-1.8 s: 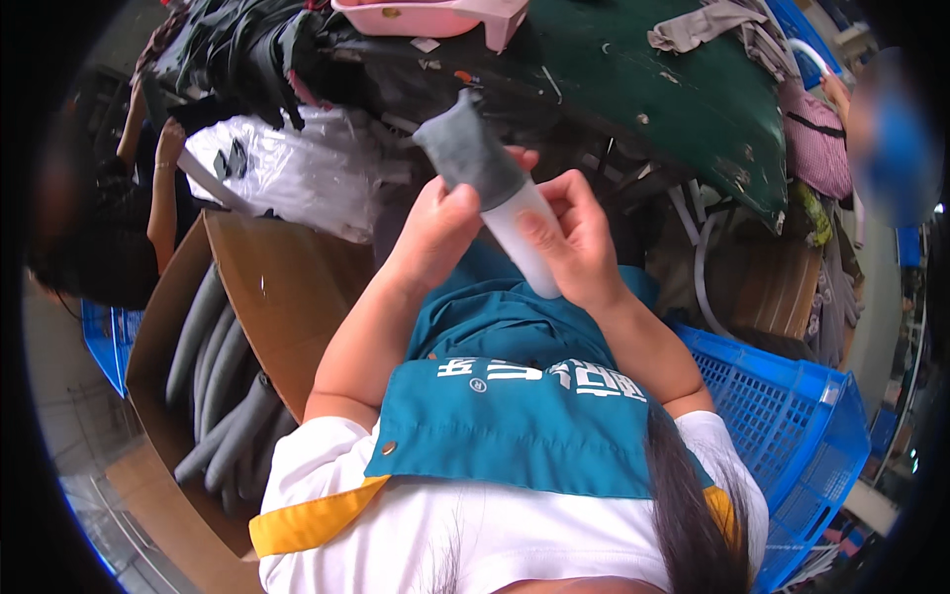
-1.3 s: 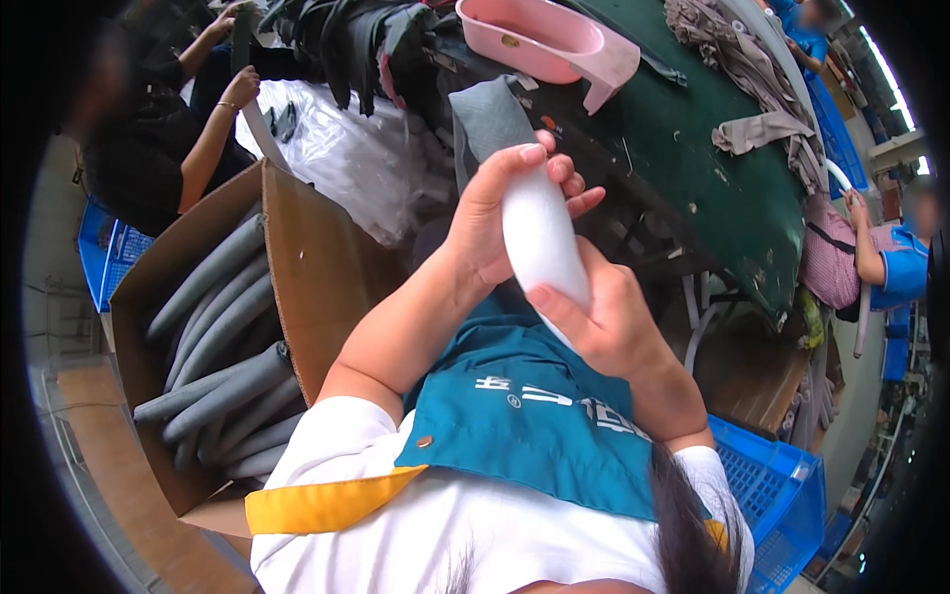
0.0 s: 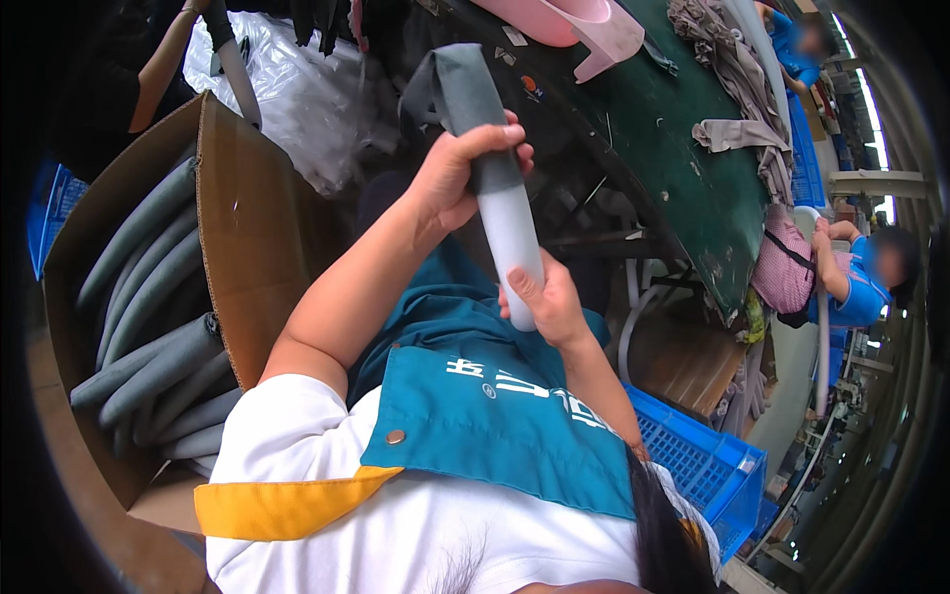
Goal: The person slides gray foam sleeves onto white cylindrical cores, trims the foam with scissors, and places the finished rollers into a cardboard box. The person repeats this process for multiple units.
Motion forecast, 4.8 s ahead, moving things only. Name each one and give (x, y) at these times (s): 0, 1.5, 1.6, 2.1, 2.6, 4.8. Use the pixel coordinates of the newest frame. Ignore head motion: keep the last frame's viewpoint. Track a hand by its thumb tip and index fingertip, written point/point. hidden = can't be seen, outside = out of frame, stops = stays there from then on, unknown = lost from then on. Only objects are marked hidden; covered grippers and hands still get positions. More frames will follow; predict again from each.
long white foam core: (511, 245) (515, 272) (519, 273) (520, 277) (519, 285) (559, 306)
gray fabric sleeve: (469, 104) (480, 136) (478, 128) (484, 153) (478, 139) (502, 116)
left hand: (508, 126)/(510, 117) (521, 182)/(528, 183) (503, 155)/(521, 160) (492, 119)/(512, 133) (485, 97)/(502, 101) (585, 133)/(584, 129)
right hand: (511, 275)/(499, 256) (518, 241)/(505, 254) (520, 246)/(507, 260) (518, 257)/(503, 262) (517, 265)/(503, 267) (477, 271)/(500, 200)

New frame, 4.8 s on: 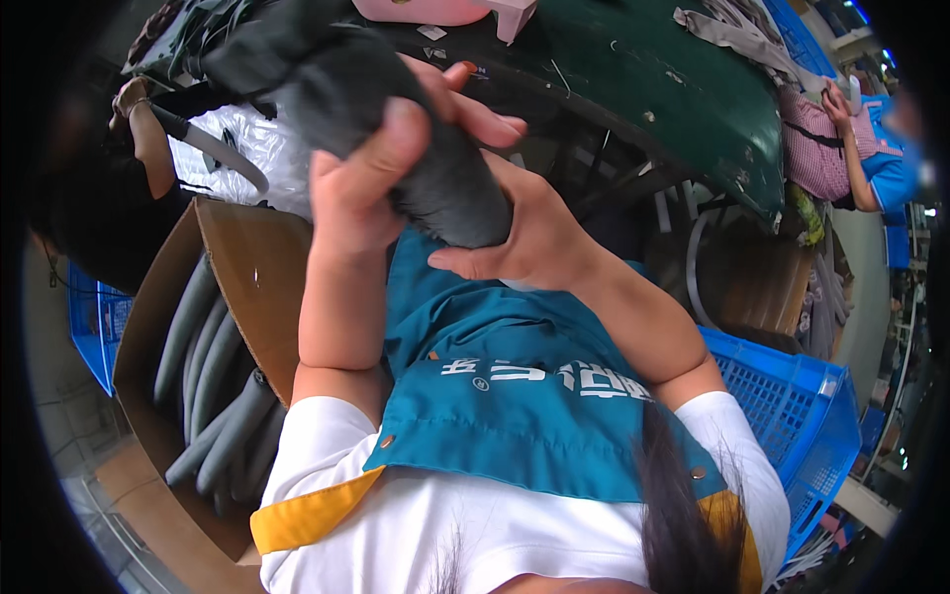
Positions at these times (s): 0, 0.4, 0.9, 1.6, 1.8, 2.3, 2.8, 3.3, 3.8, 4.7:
long white foam core: (512, 275) (545, 286) (541, 275) (556, 290) (544, 270) (513, 282) (512, 287) (537, 284) (529, 243) (529, 248)
gray fabric sleeve: (378, 126) (408, 136) (419, 139) (460, 152) (432, 140) (392, 138) (397, 135) (422, 126) (469, 95) (540, 248)
left hand: (394, 114)/(443, 99) (357, 83)/(419, 79) (319, 58)/(387, 58) (461, 48)/(471, 56) (382, 16)/(402, 19) outside/(308, 3) outside/(340, 8) outside (528, 140)/(530, 114) (561, 279)/(568, 234)
right hand: (442, 264)/(444, 191) (451, 270)/(454, 190) (489, 272)/(480, 213) (447, 255)/(443, 212) (475, 235)/(442, 184) (455, 278)/(453, 254) (454, 280)/(456, 264) (443, 248)/(438, 209) (497, 262)/(506, 223) (576, 282)/(592, 267)

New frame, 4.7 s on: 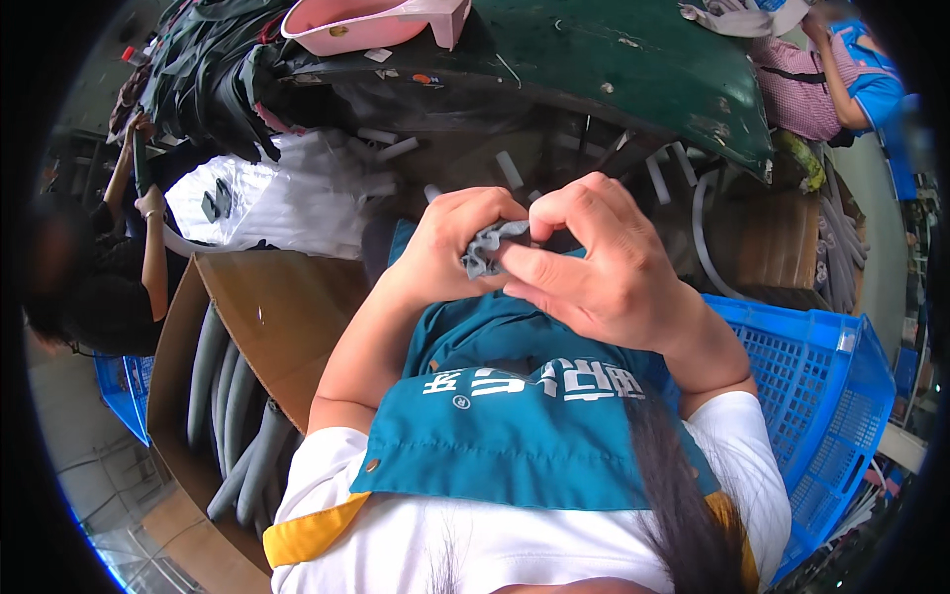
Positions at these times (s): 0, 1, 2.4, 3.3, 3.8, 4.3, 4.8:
long white foam core: (478, 249) (326, 226) (398, 188) (308, 182) (315, 188) (390, 143) (341, 163)
gray fabric sleeve: (490, 248) (398, 230) (473, 226) (384, 192) (384, 199) (444, 178) (418, 196)
left hand: (524, 273)/(519, 227) (497, 234)/(507, 214) (486, 223)/(480, 194) (475, 201)/(482, 191) (475, 212)/(485, 198) (476, 199)/(486, 179) (394, 180)/(407, 154)
right hand: (528, 275)/(536, 258) (503, 277)/(509, 263) (511, 244)/(512, 228) (517, 235)/(532, 224) (511, 245)/(527, 245) (522, 236)/(526, 257) (528, 248)/(554, 280)

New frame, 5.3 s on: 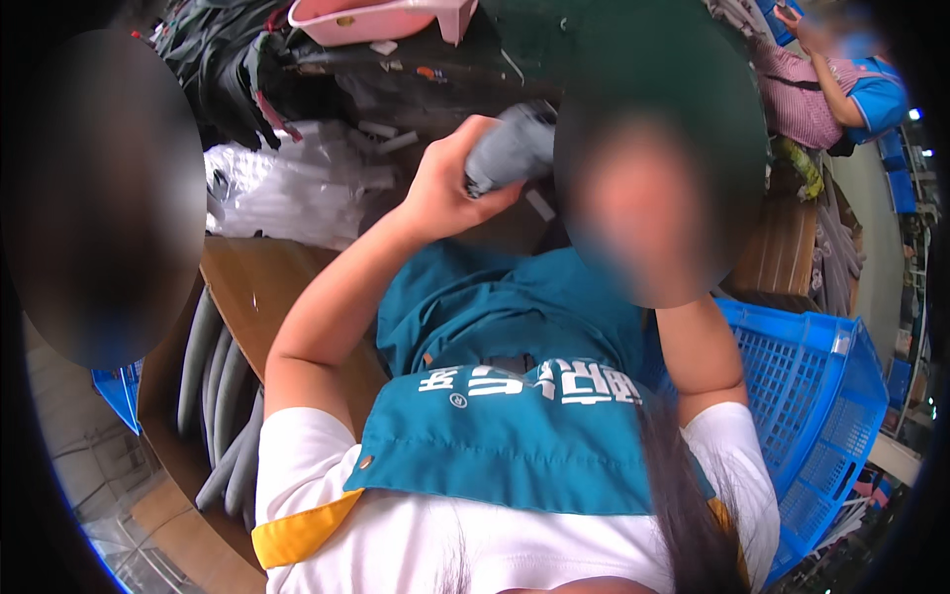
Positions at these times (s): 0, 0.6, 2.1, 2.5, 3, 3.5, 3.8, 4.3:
long white foam core: (531, 141) (582, 171) (559, 90) (646, 136) (668, 121) (758, 116) (744, 197) (688, 140)
gray fabric sleeve: (512, 148) (376, 101) (525, 135) (607, 162) (627, 156) (736, 127) (718, 207) (656, 160)
left hand: (515, 186)/(516, 140) (179, 71)/(222, 32) (486, 261)/(489, 235) (540, 237)/(532, 181) (558, 244)/(548, 168) (693, 172)/(703, 104) (627, 261)/(657, 178) (596, 236)/(584, 200)
right hand: (580, 214)/(601, 184) (565, 209)/(562, 119) (654, 61)/(679, 26) (668, 80)/(665, 86) (700, 51)/(689, 61) (767, 78)/(768, 84) (827, 128)/(828, 135) (746, 85)/(736, 84)

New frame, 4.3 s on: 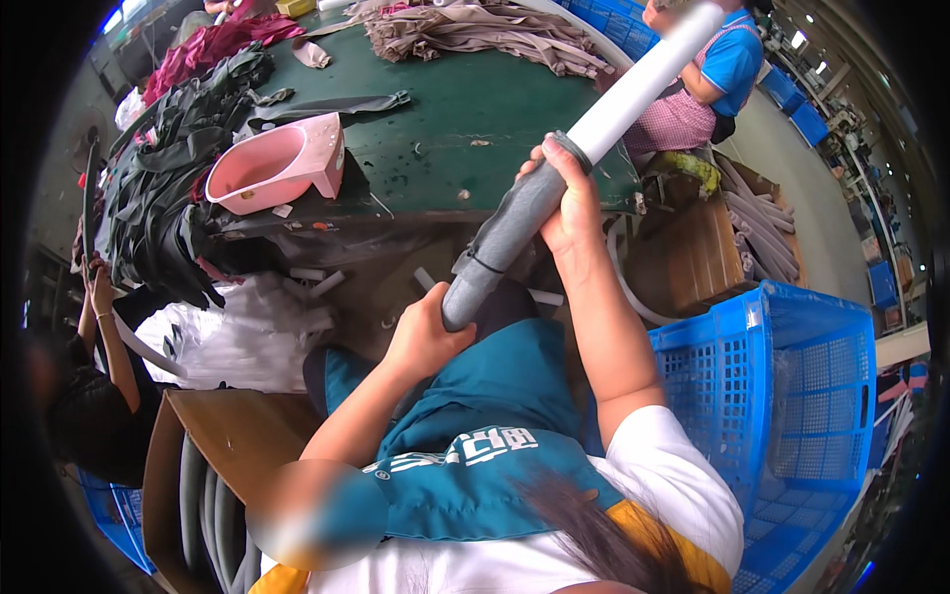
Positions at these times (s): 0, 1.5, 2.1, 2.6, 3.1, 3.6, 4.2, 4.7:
long white foam core: (520, 220) (496, 269) (464, 297) (477, 312) (453, 302) (370, 236) (453, 260) (458, 279)
gray fabric sleeve: (497, 249) (486, 284) (451, 312) (459, 334) (438, 317) (320, 260) (410, 286) (425, 300)
red-handled scissors: hidden hidden hidden hidden hidden hidden (215, 174) (183, 176)
left hand: (475, 330)/(459, 303) (451, 375)/(440, 349) (462, 353)/(447, 318) (451, 386)/(453, 354) (469, 335)/(465, 303) (424, 240)/(405, 196) (210, 186)/(206, 185) (192, 177)/(179, 186)
right hand: (548, 145)/(547, 146) (559, 129)/(562, 134) (534, 173)/(520, 178) (558, 155)/(552, 163) (488, 221)/(479, 217) (464, 193)/(435, 163) (457, 270)/(460, 240) (463, 288)/(469, 257)

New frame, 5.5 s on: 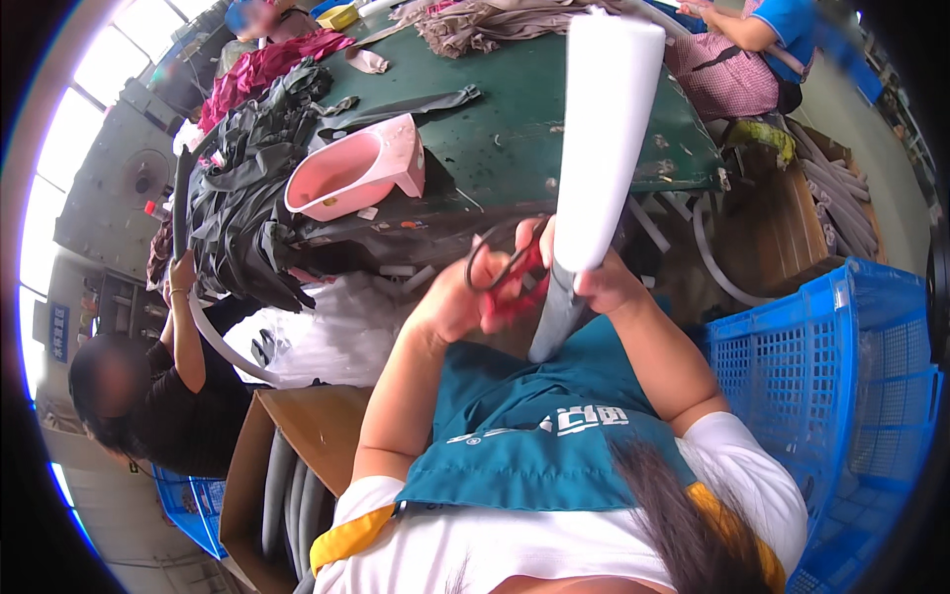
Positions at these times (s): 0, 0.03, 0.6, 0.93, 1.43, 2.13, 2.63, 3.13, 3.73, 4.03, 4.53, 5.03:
long white foam core: (567, 290) (572, 289) (506, 232) (508, 255) (478, 279) (474, 287) (478, 299) (473, 291) (474, 272) (474, 281) (447, 316) (385, 354)
gray fabric sleeve: (557, 316) (561, 315) (499, 244) (490, 274) (456, 318) (456, 314) (459, 324) (459, 312) (469, 280) (471, 285) (445, 318) (385, 354)
red-handled scissors: (514, 279) (518, 273) (672, 216) (612, 351) (583, 396) (621, 351) (600, 283) (585, 248) (571, 228) (580, 232) (529, 158) (423, 172)
left hand: (476, 238)/(515, 266) (469, 229)/(521, 250) (532, 264)/(496, 189) (548, 260)/(518, 184) (528, 246)/(495, 217) (509, 225)/(515, 225) (521, 239)/(517, 226) (524, 226)/(533, 224) (530, 204)/(535, 215) (535, 207)/(540, 219) (457, 287)/(497, 257) (387, 316)/(354, 266)
right hand: (584, 287)/(530, 236) (585, 280)/(535, 232) (686, 180)/(699, 129) (602, 385)/(603, 319) (597, 381)/(586, 388) (628, 373)/(599, 344) (576, 306)/(571, 276) (554, 263)/(559, 249) (544, 232)/(569, 238) (549, 231)/(573, 246) (521, 170)/(526, 162) (402, 251)/(391, 210)

